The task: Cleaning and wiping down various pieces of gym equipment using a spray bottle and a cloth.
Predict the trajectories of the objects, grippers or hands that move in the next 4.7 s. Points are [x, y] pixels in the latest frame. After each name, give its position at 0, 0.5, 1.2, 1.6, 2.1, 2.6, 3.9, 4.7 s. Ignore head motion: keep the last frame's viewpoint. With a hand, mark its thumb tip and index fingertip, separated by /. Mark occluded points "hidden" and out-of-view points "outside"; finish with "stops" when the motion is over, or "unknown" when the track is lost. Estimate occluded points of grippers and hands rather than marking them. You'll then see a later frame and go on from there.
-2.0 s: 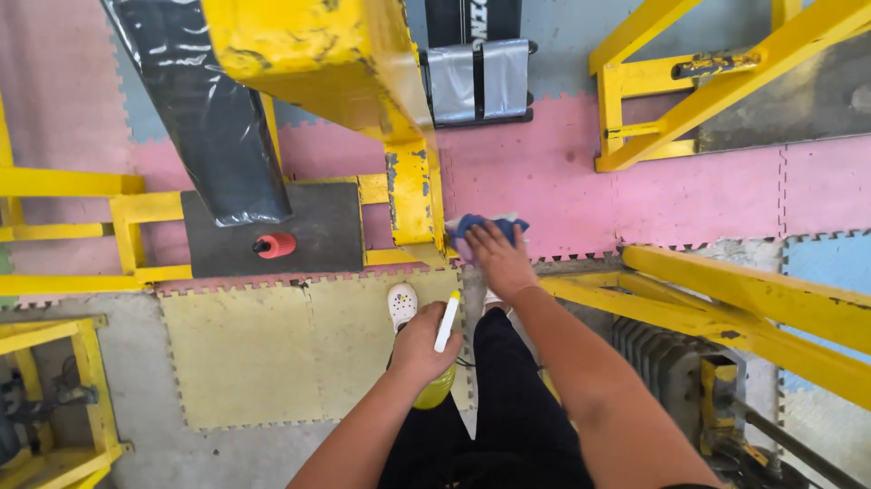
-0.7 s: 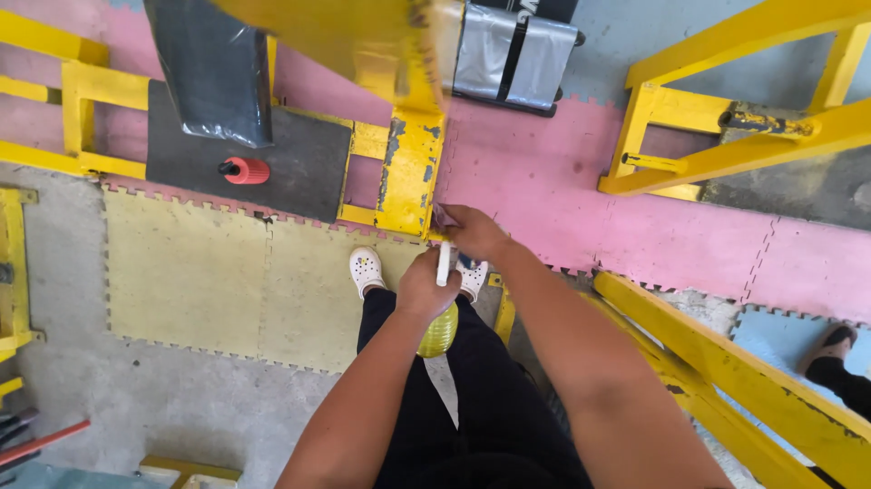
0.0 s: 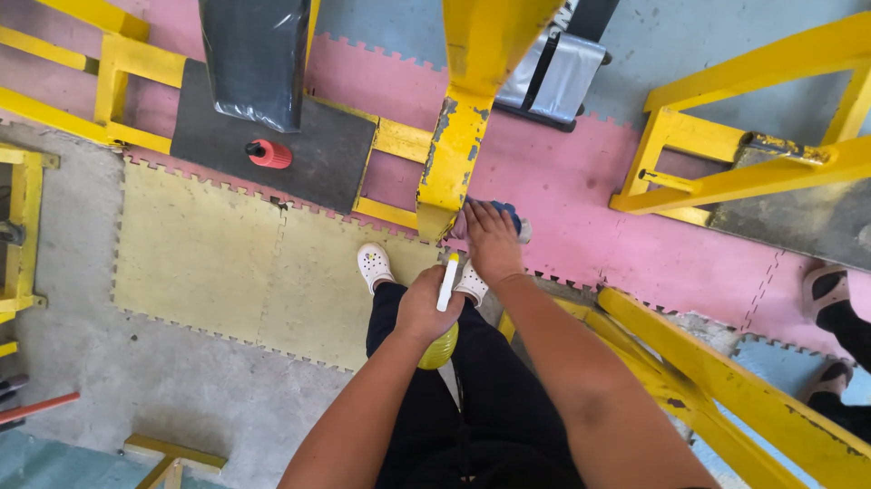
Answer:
yellow spray bottle with white trigger head: [440, 323] [426, 329] [299, 316] [300, 320] [348, 303] [351, 299] [338, 313] [338, 282]
blue, purple and white patchwork cloth: [495, 221] [514, 246] [417, 258] [415, 171] [432, 218] [432, 202] [460, 136] [499, 120]
left hand: [460, 293]/[450, 275] [445, 301]/[439, 280] [322, 295]/[333, 269] [317, 300]/[321, 277] [360, 284]/[359, 270] [364, 280]/[361, 262] [375, 275]/[374, 240] [375, 244]/[387, 212]
right hand: [476, 237]/[473, 206] [537, 244]/[536, 235] [435, 264]/[437, 244] [414, 219]/[401, 170] [419, 244]/[419, 220] [425, 244]/[430, 232] [490, 167]/[461, 123] [505, 132]/[547, 60]

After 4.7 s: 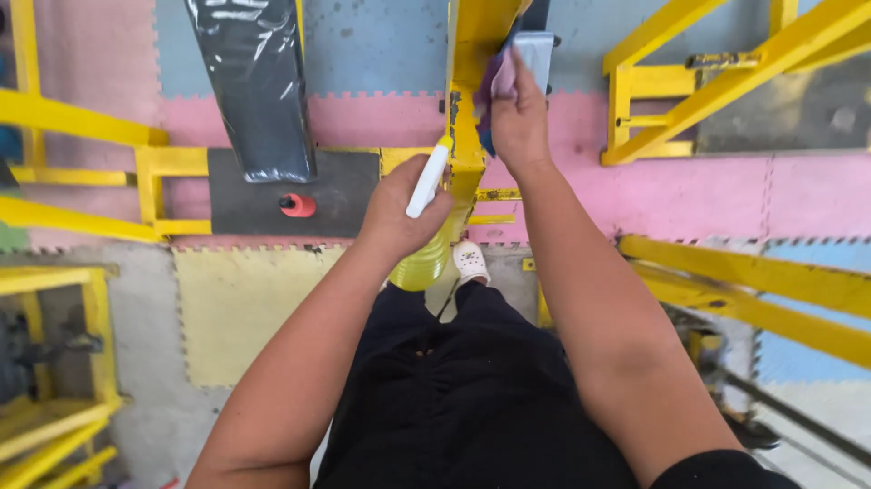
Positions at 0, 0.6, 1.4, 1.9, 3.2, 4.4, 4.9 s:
yellow spray bottle with white trigger head: [422, 231] [422, 282] [441, 263] [436, 266] [415, 335] [37, 425] outside
blue, purple and white patchwork cloth: [497, 92] [516, 261] [485, 211] [459, 240] [457, 117] [100, 276] outside
left hand: [441, 194]/[442, 172] [451, 271]/[453, 258] [458, 253]/[458, 247] [453, 255]/[454, 246] [422, 296]/[412, 276] [9, 396]/[9, 382] outside
right hand: [504, 100]/[519, 40] [517, 264]/[515, 260] [473, 235]/[474, 214] [458, 244]/[458, 237] [473, 148]/[452, 110] [92, 253]/[87, 254] outside

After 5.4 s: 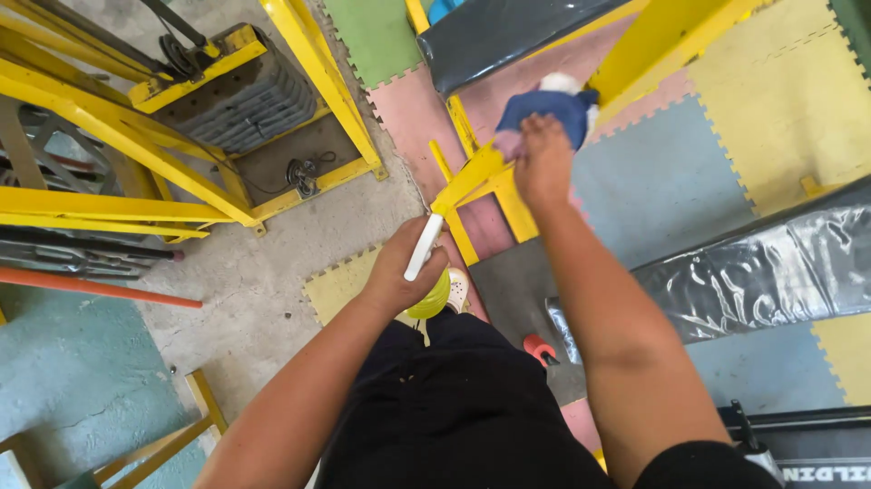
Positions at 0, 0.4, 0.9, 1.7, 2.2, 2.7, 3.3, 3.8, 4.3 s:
yellow spray bottle with white trigger head: [426, 274] [427, 232] [449, 162] [430, 119] [428, 99] [439, 93] [438, 72] [463, 62] [485, 58]
blue, purple and white patchwork cloth: [547, 118] [542, 120] [556, 203] [556, 96] [565, 86] [569, 152] [591, 52] [750, 28] [691, 39]
left hand: [439, 255]/[441, 231] [450, 208]/[455, 187] [503, 146]/[500, 143] [473, 120]/[472, 117] [468, 103]/[474, 103] [483, 92]/[492, 92] [485, 72]/[494, 70] [517, 61]/[525, 56] [542, 41]/[550, 31]
right hand: [530, 152]/[528, 123] [523, 155]/[528, 126] [555, 206]/[551, 206] [527, 122]/[545, 93] [542, 105]/[559, 83] [565, 147]/[568, 145] [618, 71]/[629, 67] [863, 14]/outside outside/[734, 9]

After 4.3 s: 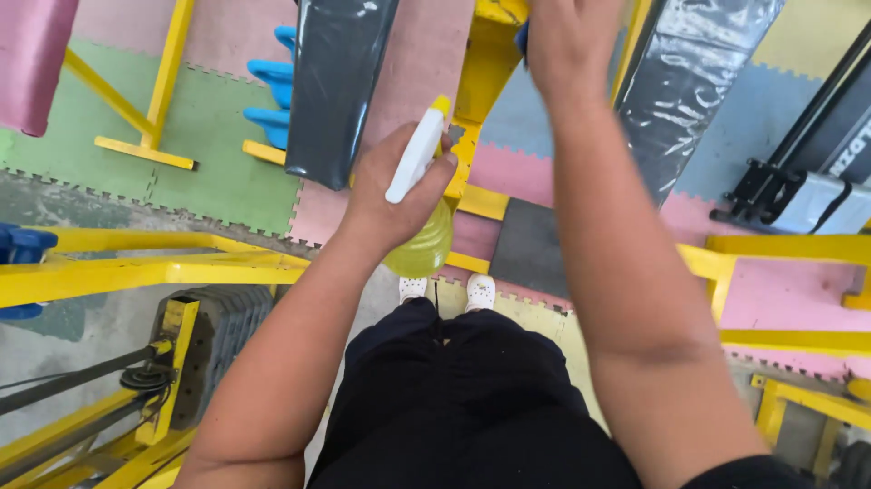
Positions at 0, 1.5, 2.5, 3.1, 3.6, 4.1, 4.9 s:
yellow spray bottle with white trigger head: [419, 206] [487, 227] [478, 224] [465, 214] [352, 220] [347, 220] [336, 223]
blue, purple and white patchwork cloth: [524, 38] [491, 109] [501, 90] outside [444, 149] [451, 188] [478, 212]
left hand: [448, 160]/[442, 144] [500, 181]/[491, 172] [489, 182]/[477, 166] [476, 168]/[469, 155] [375, 179]/[373, 168] [380, 190]/[386, 178] [364, 188]/[367, 182]
right hand: outside [483, 134]/[478, 115] [491, 117]/[488, 93] [644, 17]/outside [445, 182]/[433, 157] [452, 228]/[443, 196] [475, 207]/[474, 198]

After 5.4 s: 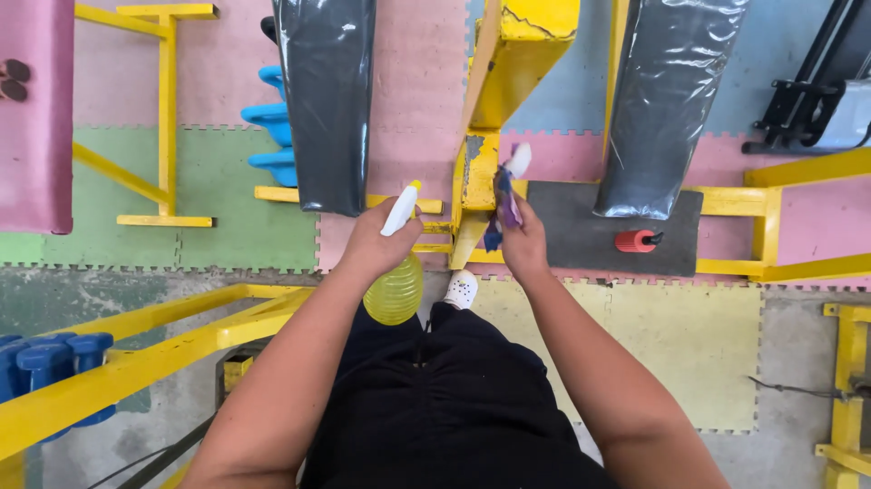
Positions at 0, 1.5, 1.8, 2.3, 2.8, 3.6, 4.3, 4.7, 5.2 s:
yellow spray bottle with white trigger head: [395, 266] [317, 120] [332, 101] [326, 109] [344, 72] [367, 69] [371, 47] outside outside
blue, purple and white patchwork cloth: [506, 197] [381, 90] outside [461, 102] outside outside outside outside [563, 44]
left hand: [417, 221]/[413, 212] [360, 103]/[371, 98] [375, 85]/[384, 80] [371, 96]/[384, 93] [392, 58]/[406, 52] [414, 47]/[427, 38] [424, 17]/[438, 11] outside outside
right hand: [501, 210]/[503, 191] [400, 125]/[395, 89] [453, 53]/[463, 8] [434, 138]/[452, 115] outside outside outside outside [545, 52]/[535, 59]

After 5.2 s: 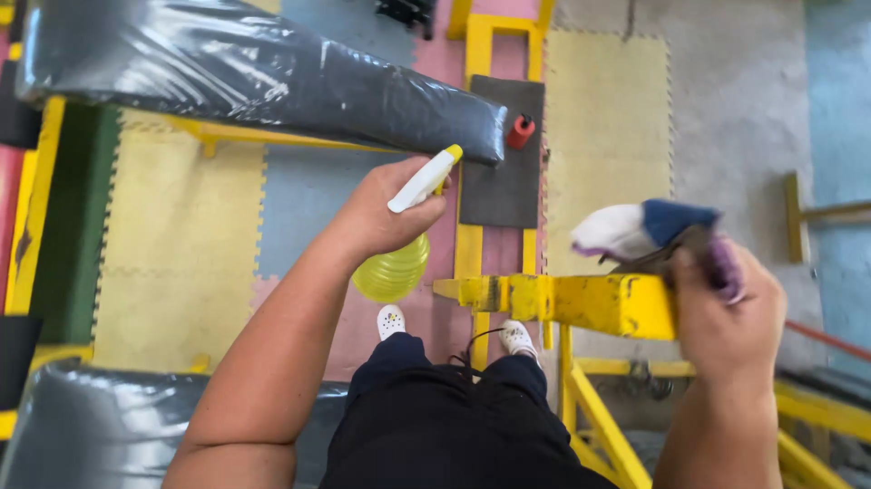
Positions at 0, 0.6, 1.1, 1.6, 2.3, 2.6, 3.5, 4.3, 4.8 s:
yellow spray bottle with white trigger head: [399, 238] [414, 275] [460, 244] [489, 225] [438, 154] [431, 170] [376, 219] [381, 250] [367, 237]
blue, purple and white patchwork cloth: [660, 244] [610, 267] [614, 261] [641, 263] [643, 291] [510, 260] [465, 281] [490, 275] [484, 265]
left hand: [441, 204]/[445, 186] [470, 265]/[478, 253] [515, 239]/[530, 226] [545, 226]/[553, 221] [476, 186]/[504, 198] [463, 205]/[482, 214] [413, 249]/[430, 249] [426, 270]/[431, 259] [410, 260]/[416, 252]
right hand: [677, 261]/[681, 269] [610, 295]/[625, 269] [610, 276]/[624, 249] [665, 285]/[635, 251] [605, 311]/[644, 321] [482, 282]/[506, 252] [438, 310]/[461, 293] [497, 277]/[503, 275] [490, 263]/[498, 267]

